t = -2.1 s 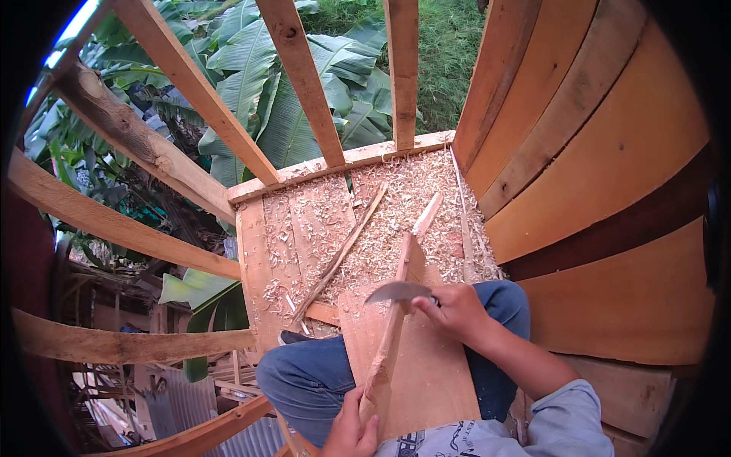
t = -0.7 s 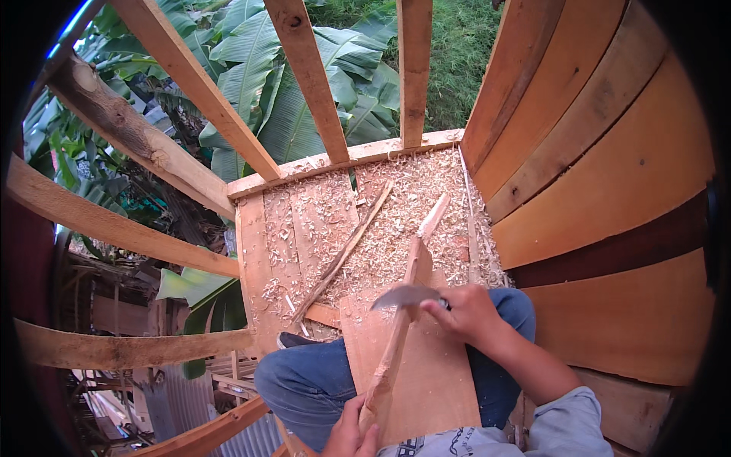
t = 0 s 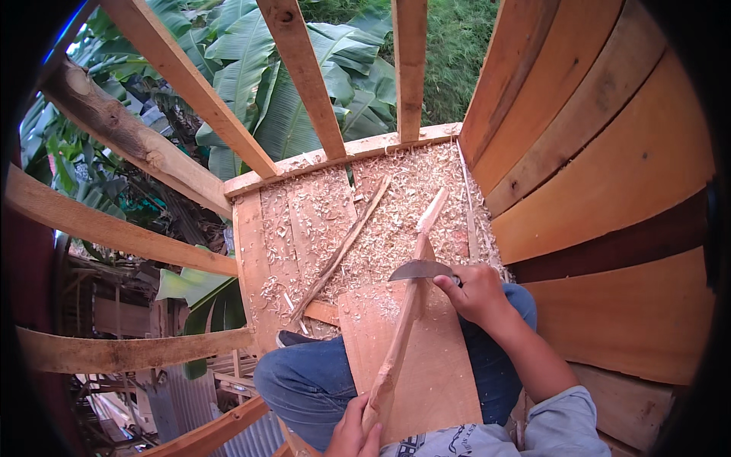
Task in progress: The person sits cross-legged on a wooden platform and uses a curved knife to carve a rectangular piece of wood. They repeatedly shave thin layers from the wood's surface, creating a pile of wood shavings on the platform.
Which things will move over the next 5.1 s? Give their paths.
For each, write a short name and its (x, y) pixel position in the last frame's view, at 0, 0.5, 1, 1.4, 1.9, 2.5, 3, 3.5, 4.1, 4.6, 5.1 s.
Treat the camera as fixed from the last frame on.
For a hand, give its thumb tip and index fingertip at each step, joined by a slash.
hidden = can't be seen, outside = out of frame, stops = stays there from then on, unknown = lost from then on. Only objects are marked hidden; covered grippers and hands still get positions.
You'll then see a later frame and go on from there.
curved knife: (429, 270) (405, 329) (421, 283) (447, 240) (435, 278) (428, 281) (439, 279) (430, 280) (454, 211) (420, 256) (415, 285)
carved wooden piece with wide end: (400, 337) (402, 338) (401, 337) (406, 339) (401, 339) (401, 335) (400, 335) (390, 335) (386, 335) (381, 333) (394, 334)
left hand: (377, 425)/(370, 396) (379, 425)/(372, 396) (378, 425)/(371, 395) (380, 430)/(373, 399) (381, 426)/(374, 395) (379, 426)/(373, 396) (379, 424)/(371, 393) (376, 424)/(365, 393) (374, 421)/(363, 390) (370, 418)/(358, 388) (377, 422)/(367, 392)
right hand: (430, 280)/(454, 286) (411, 331)/(440, 322) (422, 296)/(440, 297) (454, 256)/(463, 273) (435, 287)/(460, 291) (432, 289)/(458, 290) (443, 290)/(462, 296) (433, 293)/(452, 296) (453, 229)/(466, 255) (422, 256)/(443, 264) (418, 293)/(447, 292)

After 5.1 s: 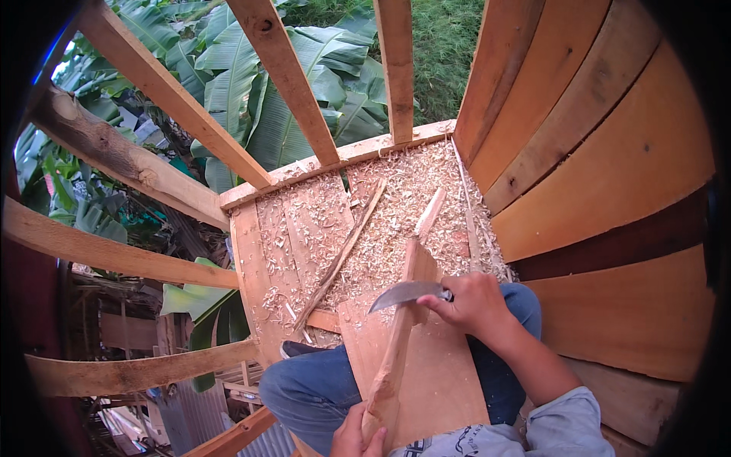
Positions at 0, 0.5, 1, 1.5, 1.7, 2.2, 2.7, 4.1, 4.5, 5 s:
curved knife: (416, 290) (471, 205) (446, 254) (439, 245) (498, 197) (471, 249) (478, 244) (440, 382) (504, 275) (447, 359)
carved wooden piece with wide end: (396, 340) (416, 343) (409, 339) (401, 346) (423, 352) (406, 358) (389, 367) (415, 377) (415, 378) (410, 375)
left hand: (383, 429)/(372, 400) (390, 433)/(383, 406) (390, 430)/(381, 402) (386, 427)/(376, 400) (394, 438)/(389, 415) (390, 437)/(379, 408) (378, 447)/(369, 416) (406, 447)/(400, 413) stops
right hand: (419, 298)/(450, 295) (473, 220)/(500, 239) (441, 270)/(475, 266) (437, 255)/(473, 255) (497, 209)/(515, 235) (474, 268)/(485, 290) (475, 264)/(489, 286) (448, 393)/(480, 385) (509, 289)/(532, 299) (450, 369)/(485, 359)

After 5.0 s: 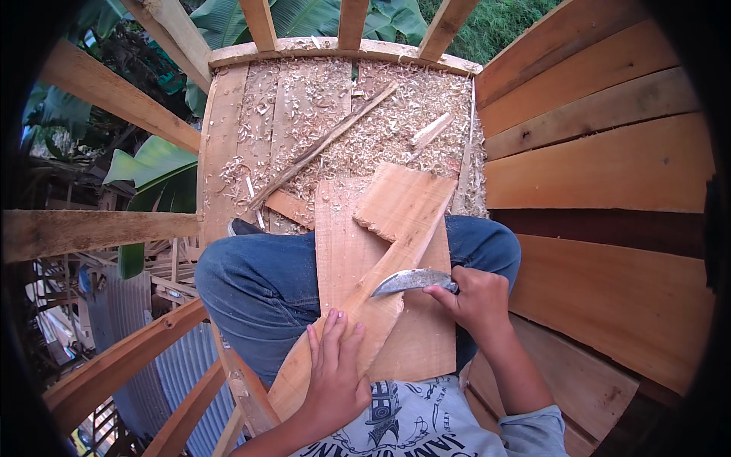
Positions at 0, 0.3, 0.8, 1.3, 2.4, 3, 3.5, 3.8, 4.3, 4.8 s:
curved knife: (420, 279) (516, 215) (423, 271) (407, 285) (447, 234) (398, 287) (438, 232) (463, 204) (407, 272) (437, 230)
right hand: (423, 290)/(459, 291) (504, 227)/(513, 249) (425, 281)/(464, 280) (417, 295)/(452, 299) (448, 251)/(478, 261) (417, 291)/(445, 295) (446, 245)/(470, 257) (470, 219)/(480, 242) (422, 281)/(447, 289) (440, 248)/(466, 262)

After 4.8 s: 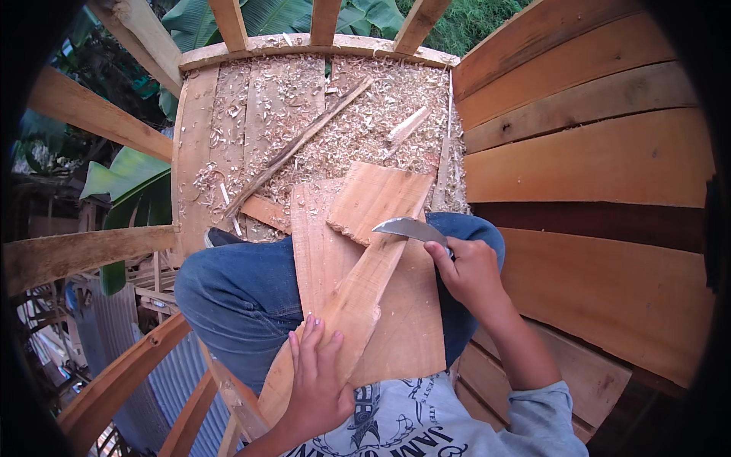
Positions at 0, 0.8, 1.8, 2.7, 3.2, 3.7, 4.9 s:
curved knife: (419, 231) (402, 262) (430, 207) (363, 277) (389, 261) (380, 276) (370, 292)
carved wooden piece with wide end: (362, 287) hidden (353, 286) (344, 272) (341, 273) (344, 276) (352, 279)
right hand: (423, 249)/(450, 261) (417, 273)/(444, 280) (445, 220)/(451, 245) (377, 294)/(405, 298) (403, 278)/(424, 284) (390, 288)/(424, 287) (385, 307)/(419, 306)

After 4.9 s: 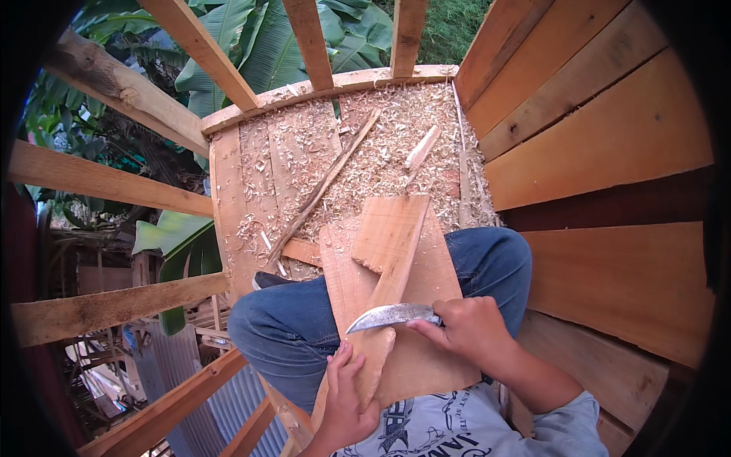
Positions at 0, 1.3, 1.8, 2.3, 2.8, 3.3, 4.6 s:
curved knife: (399, 314) (362, 309) (422, 201) (372, 292) (367, 330) (377, 327) (465, 200)
carved wooden piece with wide end: (383, 304) (347, 297) (349, 304) (351, 298) (360, 301) (367, 302) (370, 310)
left hand: (372, 398)/(361, 356) (342, 407)/(332, 351) (344, 414)/(333, 363) (352, 412)/(338, 358) (356, 411)/(344, 359) (350, 410)/(348, 361) (350, 410)/(351, 366)
right hand: (413, 327)/(448, 323) (372, 323)/(408, 314) (425, 217)/(450, 227) (378, 300)/(421, 289) (385, 335)/(420, 322) (399, 332)/(434, 324) (471, 213)/(490, 236)

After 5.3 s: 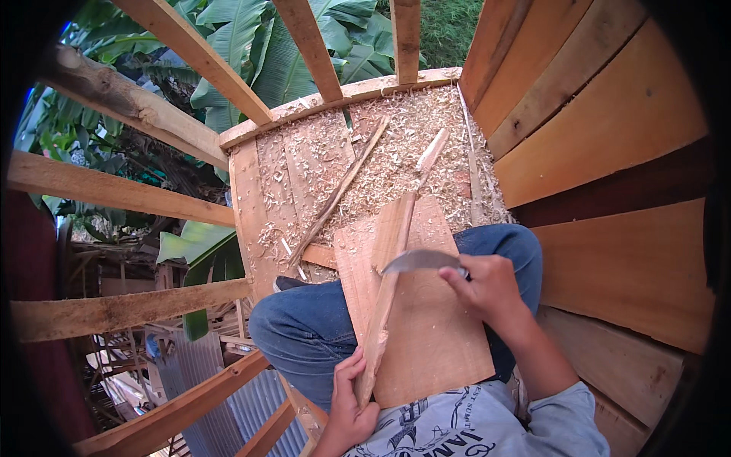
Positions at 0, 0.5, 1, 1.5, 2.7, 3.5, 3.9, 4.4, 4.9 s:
curved knife: (432, 260) (429, 223) (461, 222) (449, 186) (449, 324) (504, 251) (457, 308) (445, 316) (457, 300)
carved wooden piece with wide end: (382, 304) (378, 302) (391, 309) (386, 311) (413, 320) (419, 322) (416, 317) stops
left hand: (365, 404)/(364, 360) (371, 398)/(364, 358) (378, 399)/(371, 363) (373, 399)/(375, 360) (406, 398)/(410, 362) stops
right hand: (434, 276)/(460, 280) (430, 241)/(448, 254) (454, 241)/(462, 255) (445, 208)/(439, 207) (456, 335)/(485, 337) (504, 270)/(529, 285) (460, 318)/(496, 317) (449, 328)/(486, 325) (460, 311)/(495, 308)

